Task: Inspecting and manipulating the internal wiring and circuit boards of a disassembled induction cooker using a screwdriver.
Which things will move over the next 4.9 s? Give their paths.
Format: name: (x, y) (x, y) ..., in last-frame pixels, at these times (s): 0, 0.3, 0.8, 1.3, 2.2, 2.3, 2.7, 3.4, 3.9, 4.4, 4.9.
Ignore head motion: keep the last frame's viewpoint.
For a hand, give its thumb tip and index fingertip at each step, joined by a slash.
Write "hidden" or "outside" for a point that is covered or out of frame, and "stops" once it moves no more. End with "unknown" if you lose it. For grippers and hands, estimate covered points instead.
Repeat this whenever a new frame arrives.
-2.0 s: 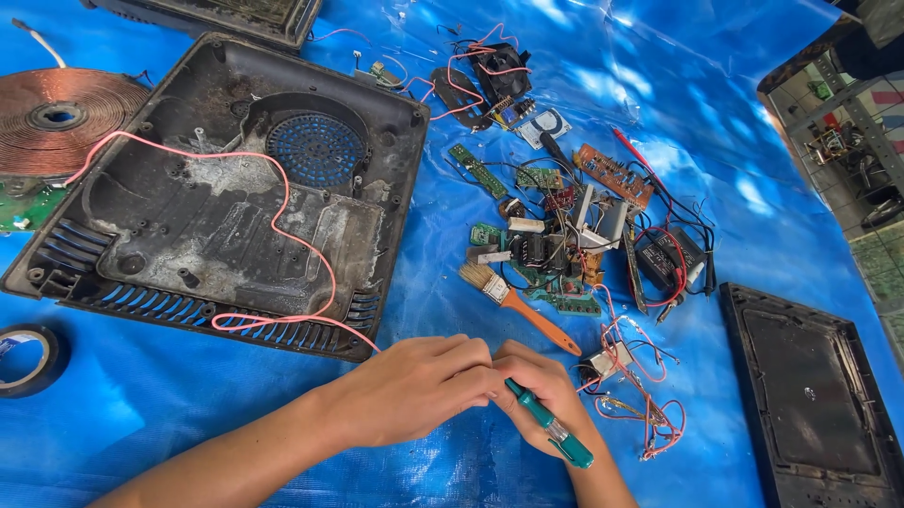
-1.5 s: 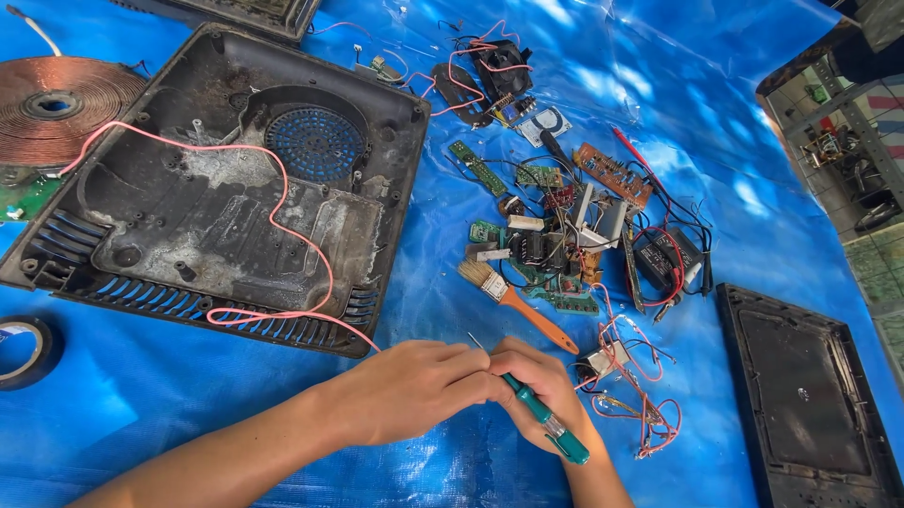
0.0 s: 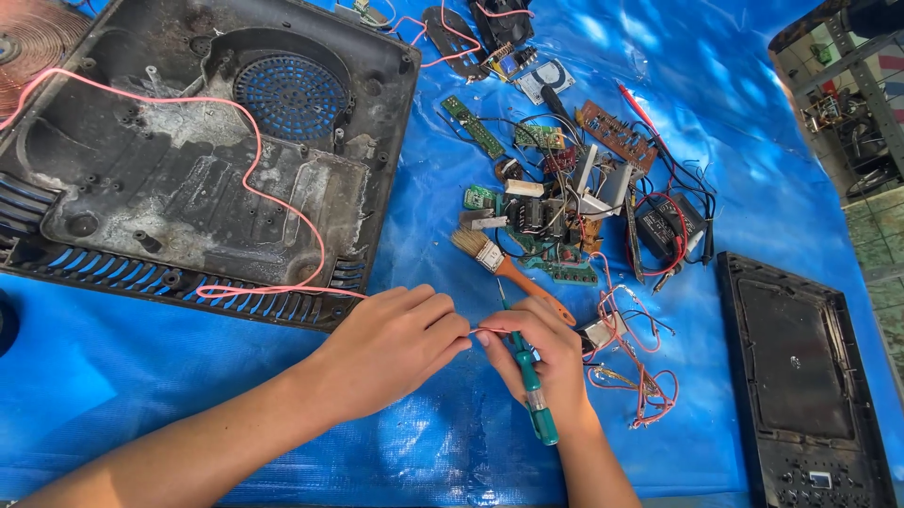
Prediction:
green tester screwdriver: (531, 382) (518, 386) (511, 388) (508, 392) (518, 392) (523, 393) (528, 386) (523, 377) (526, 382) stops
left hand: (462, 331)/(455, 335) (459, 336)/(448, 331) (449, 342)/(440, 339) (454, 342)/(444, 332) (455, 347)/(456, 336) (454, 346)/(458, 335) (452, 342)/(445, 336) (468, 322)/(478, 234) (459, 334)/(456, 332) stops
right hand: (478, 328)/(476, 327) (465, 336)/(474, 328) (461, 345)/(467, 334) (459, 348)/(466, 338) (464, 349)/(477, 347) (466, 349)/(482, 349) (470, 346)/(484, 347) (470, 344)/(485, 340) (471, 339)/(480, 332) stops

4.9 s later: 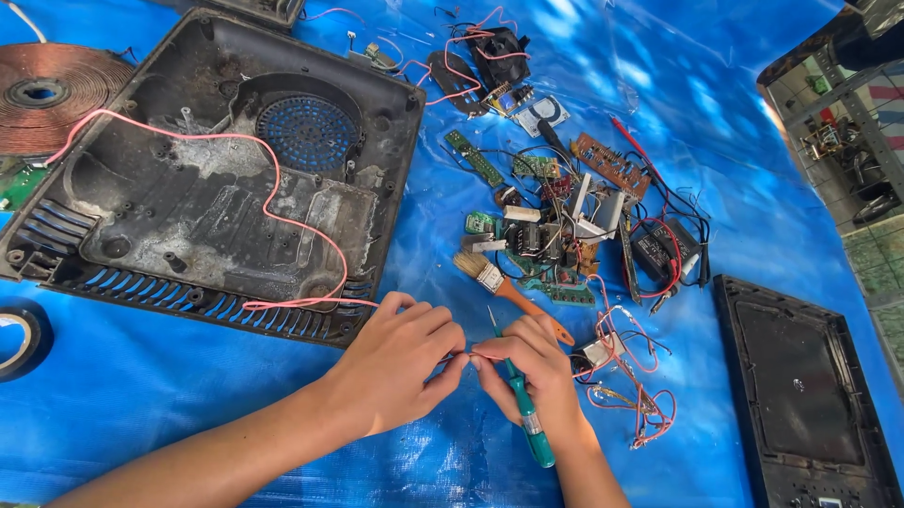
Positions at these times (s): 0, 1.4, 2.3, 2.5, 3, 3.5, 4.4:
left hand: (462, 357)/(452, 356) (460, 354)/(455, 355) (456, 362)/(447, 366) (456, 366)/(446, 373) (451, 369)/(446, 372) (452, 369)/(448, 375) (468, 363)/(461, 365)

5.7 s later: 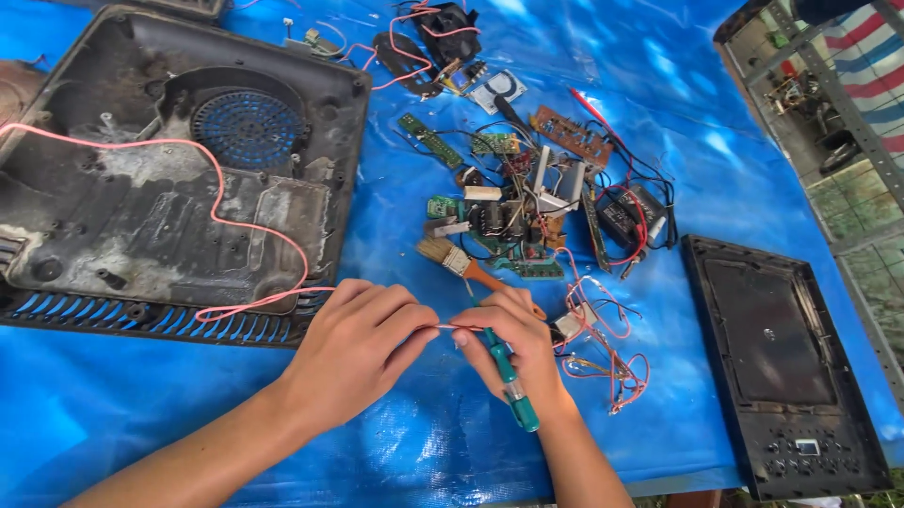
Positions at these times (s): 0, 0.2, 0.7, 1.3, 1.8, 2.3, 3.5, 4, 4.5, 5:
left hand: (431, 332)/(431, 326) (430, 332)/(430, 326) (430, 330)/(431, 326) (432, 318)/(429, 321) (430, 326)/(424, 325) (429, 325)/(424, 323) (427, 327)/(425, 325) (426, 343)/(436, 335) (410, 330)/(405, 328) (397, 335)/(406, 341)
right hand: (450, 337)/(455, 327) (452, 336)/(456, 327) (454, 334)/(456, 325) (457, 322)/(450, 322) (454, 333)/(455, 326) (455, 334)/(458, 325) (450, 337)/(453, 325) (440, 348)/(444, 337) (449, 337)/(454, 326) (481, 316)/(452, 293)

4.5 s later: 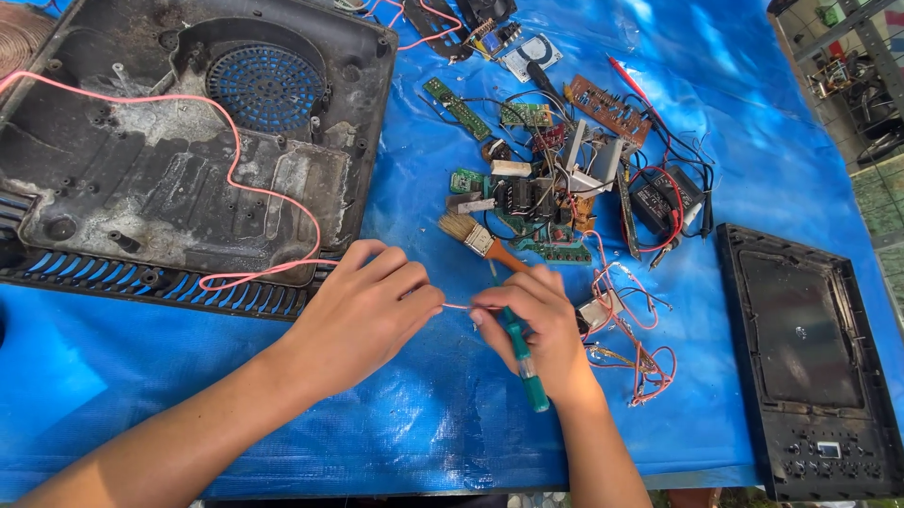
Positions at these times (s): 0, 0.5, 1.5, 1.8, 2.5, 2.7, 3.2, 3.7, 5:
green tester screwdriver: (521, 353) (537, 349) (528, 310) (517, 316) (514, 321) stops
left hand: (432, 308)/(428, 306) (416, 311)/(425, 318) (406, 322)/(418, 318) (409, 304)/(427, 310) (417, 315)/(428, 315) (415, 314)/(428, 312) (409, 312)/(428, 314) (413, 315)/(426, 315) (412, 321)/(426, 319)
right hand: (471, 318)/(477, 306) (509, 299)/(477, 272) (474, 283)/(461, 322) (455, 287)/(454, 326) (451, 288)/(454, 332) (446, 286)/(451, 332) stops

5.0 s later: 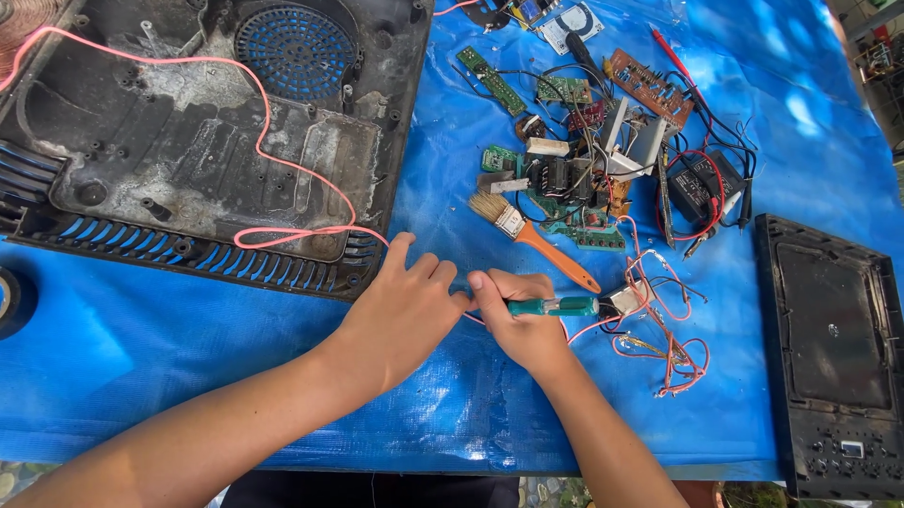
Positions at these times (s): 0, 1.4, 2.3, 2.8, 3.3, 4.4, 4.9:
right hand: (474, 264)/(481, 319) (479, 265)/(496, 324) (483, 271)/(487, 320) (499, 266)/(489, 315) stops

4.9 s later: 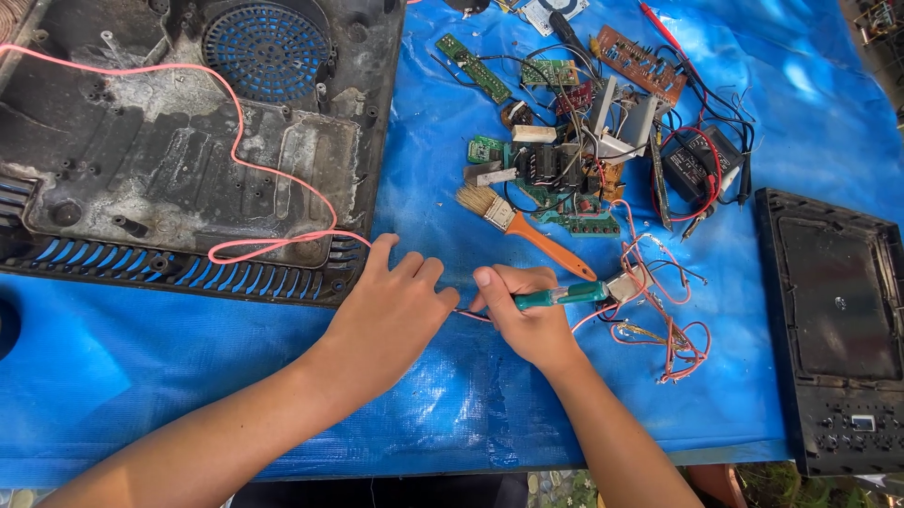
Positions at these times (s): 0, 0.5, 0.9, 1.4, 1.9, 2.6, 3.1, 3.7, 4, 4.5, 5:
green tester screwdriver: (548, 296) (541, 308) (542, 309) (561, 292) (532, 300) (543, 346) (514, 274) (557, 279) (530, 295) (521, 314) (517, 319)
long pink wire: (328, 203) (331, 206) (329, 200) (319, 193) (326, 176) (318, 228) (333, 201) (326, 174) (329, 188) stops
left hand: (422, 301)/(440, 300) (424, 302)/(442, 301) (425, 298)/(442, 297) (432, 287)/(438, 296) (435, 283)/(442, 277) (481, 244)/(486, 252) (468, 220)/(470, 242) (457, 229)/(477, 238) (473, 238)/(486, 232) (466, 257)/(471, 278) (451, 277)/(485, 282)
right hand: (482, 263)/(478, 311) (469, 267)/(479, 320) (464, 275)/(483, 325) (490, 263)/(492, 317) (513, 239)/(507, 249) (519, 295)/(495, 285) (490, 236)/(471, 222) (505, 247)/(527, 234) (499, 245)/(490, 243) (489, 273)/(474, 270) (478, 278)/(461, 277)

